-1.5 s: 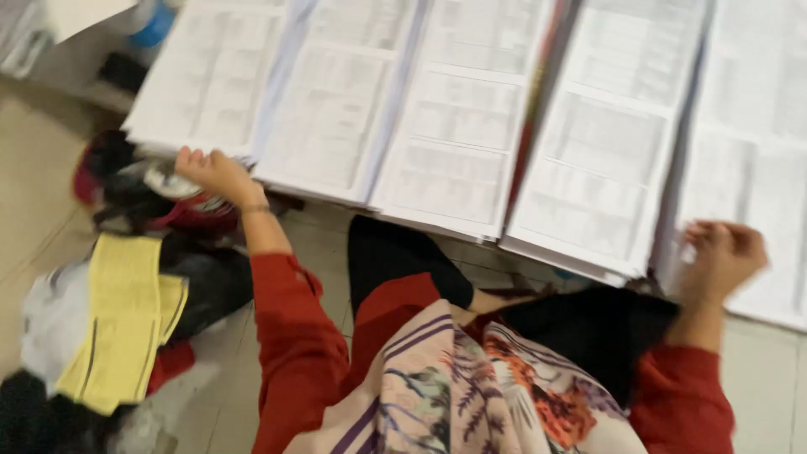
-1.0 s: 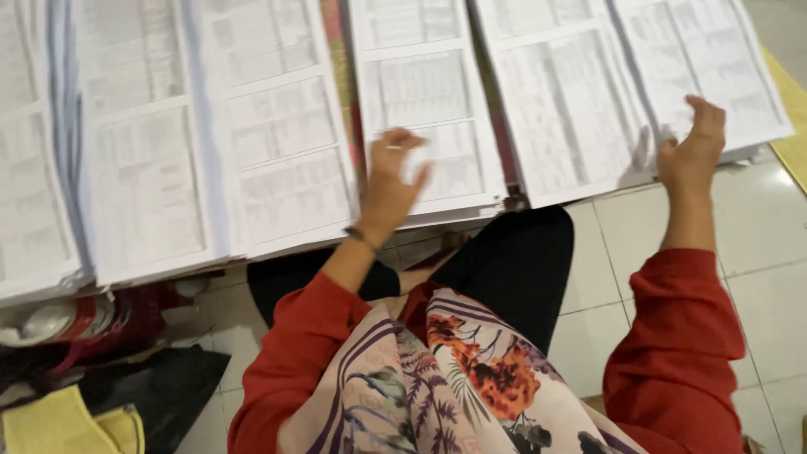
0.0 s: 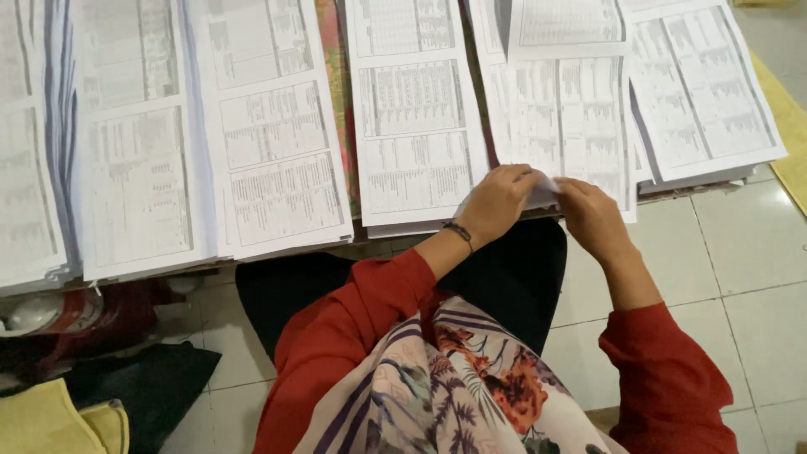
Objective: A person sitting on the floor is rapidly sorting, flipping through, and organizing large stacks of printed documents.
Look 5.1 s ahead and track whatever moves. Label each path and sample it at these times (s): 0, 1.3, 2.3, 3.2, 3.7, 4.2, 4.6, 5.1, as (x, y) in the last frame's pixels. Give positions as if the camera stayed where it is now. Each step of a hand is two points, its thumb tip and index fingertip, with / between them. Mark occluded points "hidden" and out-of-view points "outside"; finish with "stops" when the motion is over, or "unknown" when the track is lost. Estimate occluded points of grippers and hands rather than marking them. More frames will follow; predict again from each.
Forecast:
set of long printed white sheets: (570, 76) (384, 29) hidden hidden (259, 159) (239, 170) (245, 166) (193, 155)
left hand: (527, 190)/(537, 178) (288, 259)/(284, 250) (210, 274)/(202, 264) (269, 247)/(273, 229) (266, 330)/(211, 324) (251, 311)/(262, 298) (262, 308)/(243, 292) (160, 340)/(152, 330)
right hand: (559, 195)/(554, 187) (376, 128)/(366, 132) unknown

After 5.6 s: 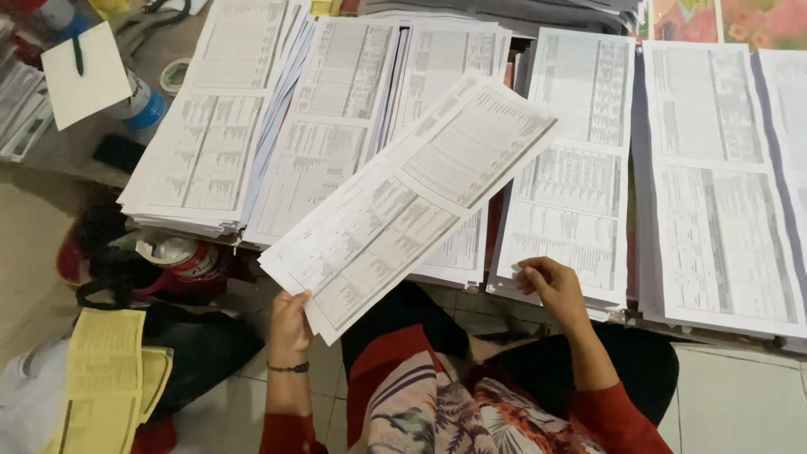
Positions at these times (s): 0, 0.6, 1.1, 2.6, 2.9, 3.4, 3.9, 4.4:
set of long printed white sheets: (414, 199) (411, 204) (407, 189) (491, 202) (470, 244) (471, 240) (486, 194) (469, 244)
left hand: (309, 292)/(305, 285) (300, 288)/(297, 275) (282, 295)/(282, 286) (307, 195)/(310, 187) (317, 223)/(314, 214) (319, 229)/(319, 220) (294, 216)/(292, 191) (294, 248)/(302, 238)
right hand: (526, 270)/(518, 264) (525, 272)/(517, 267) (526, 271)/(517, 267) (679, 235)/(674, 228) (626, 250)/(630, 249) (627, 247)/(631, 247) (675, 250)/(670, 241) (656, 240)/(652, 228)

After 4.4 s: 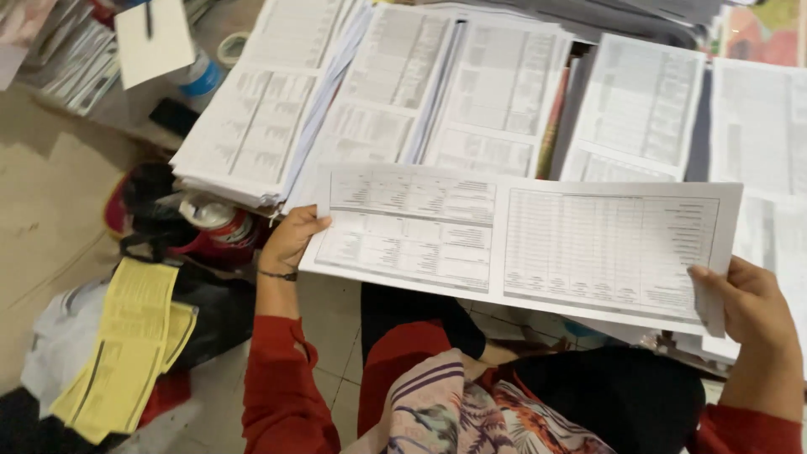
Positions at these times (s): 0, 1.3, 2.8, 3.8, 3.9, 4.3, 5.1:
set of long printed white sheets: (502, 242) (275, 80) (272, 71) stops
set of long printed white sheets: hidden hidden outside outside outside outside (669, 167)
left hand: (327, 221)/(336, 212) (222, 170)/(210, 160) (668, 307)/(683, 291) (743, 328)/(763, 326) (719, 321)/(754, 301) (557, 298)/(566, 271) (557, 266)/(565, 242)
right hand: (702, 267)/(699, 254) (631, 275)/(624, 267) outside (754, 353)/(762, 330) (782, 347)/(792, 335) outside/(805, 278) (626, 275)/(620, 271)

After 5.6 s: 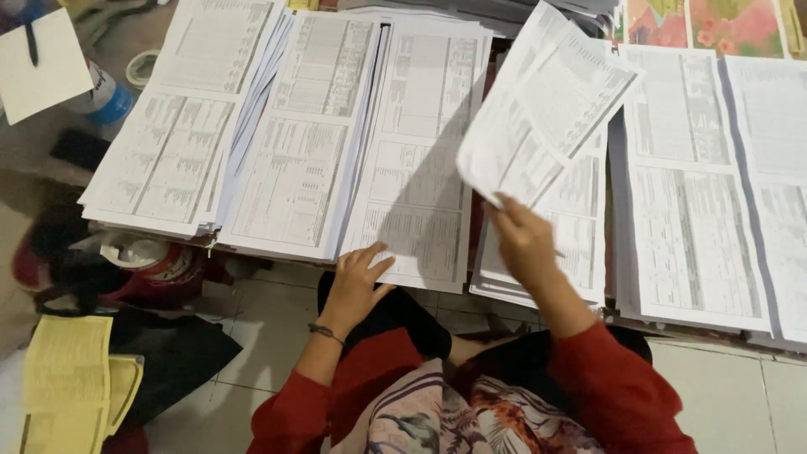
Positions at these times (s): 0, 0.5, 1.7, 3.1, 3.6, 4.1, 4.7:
set of long printed white sheets: (545, 120) (445, 147) (500, 94) (381, 183) (357, 175) (422, 241) (446, 204)
left hand: (390, 285)/(392, 260) (384, 262)/(387, 260) (365, 272)/(376, 251) (335, 312)/(339, 311) (229, 315)/(232, 294) (236, 282)/(243, 258) (261, 222)/(255, 227)
right hand: (494, 209)/(488, 211) (398, 275)/(401, 261) (566, 102)/(550, 80) (433, 259)/(426, 245) (492, 199)/(471, 196) (602, 208)/(594, 197) (603, 243)/(612, 206)

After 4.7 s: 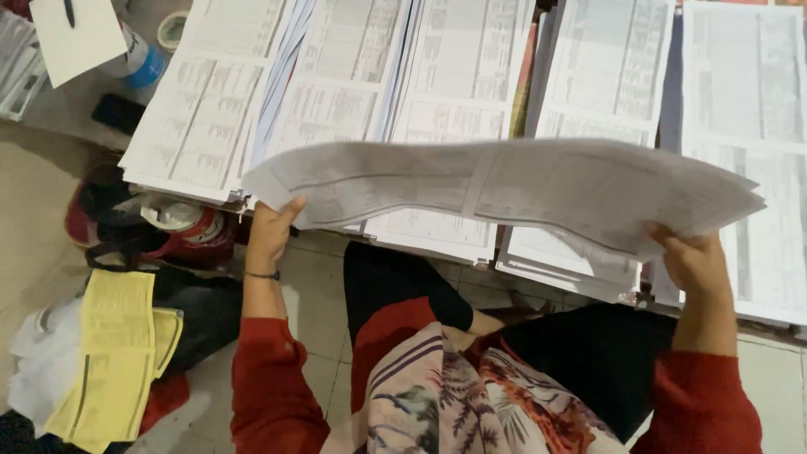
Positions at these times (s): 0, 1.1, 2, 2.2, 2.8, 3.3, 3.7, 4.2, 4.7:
set of long printed white sheets: (485, 187) (469, 204) (454, 225) (454, 219) (366, 120) (163, 100) (219, 91) (224, 85) (223, 86)
left hand: (299, 200)/(292, 205) (298, 204)/(303, 191) (295, 238)/(302, 228) (291, 246)/(297, 237) (260, 242)/(258, 231) (166, 227)/(161, 214) (201, 191)/(198, 183) (192, 184)/(183, 184) (370, 202)/(375, 190)
right hand: (656, 233)/(669, 193) (647, 218)/(645, 210) (644, 219)/(640, 218) (655, 204)/(649, 201) (593, 238)/(590, 236) (584, 237)/(582, 234) (585, 231)/(583, 229) (582, 237)/(577, 236) (576, 240)/(572, 234)

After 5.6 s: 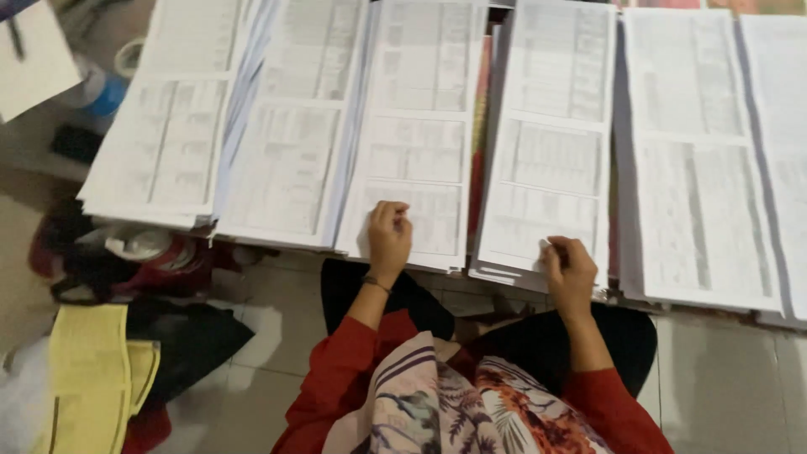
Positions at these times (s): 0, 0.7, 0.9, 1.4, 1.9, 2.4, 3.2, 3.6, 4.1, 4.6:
set of long printed white sheets: (782, 151) hidden hidden hidden hidden hidden outside outside outside (759, 152)
left hand: (403, 222)/(409, 212) (412, 231)/(415, 219) (408, 237)/(412, 223) (404, 246)/(402, 232) (403, 244)/(402, 230) (406, 244)/(408, 228) (658, 322)/(667, 281) (668, 298)/(664, 296) (658, 289)/(656, 291) (618, 252)/(623, 216)
right hand: (549, 249)/(546, 241) (559, 246)/(558, 238) (558, 241)/(559, 238) (556, 236)/(562, 228) (554, 230)/(562, 220) (739, 302)/(763, 262) outside outside (719, 271)/(711, 259) (782, 253)/(805, 218)

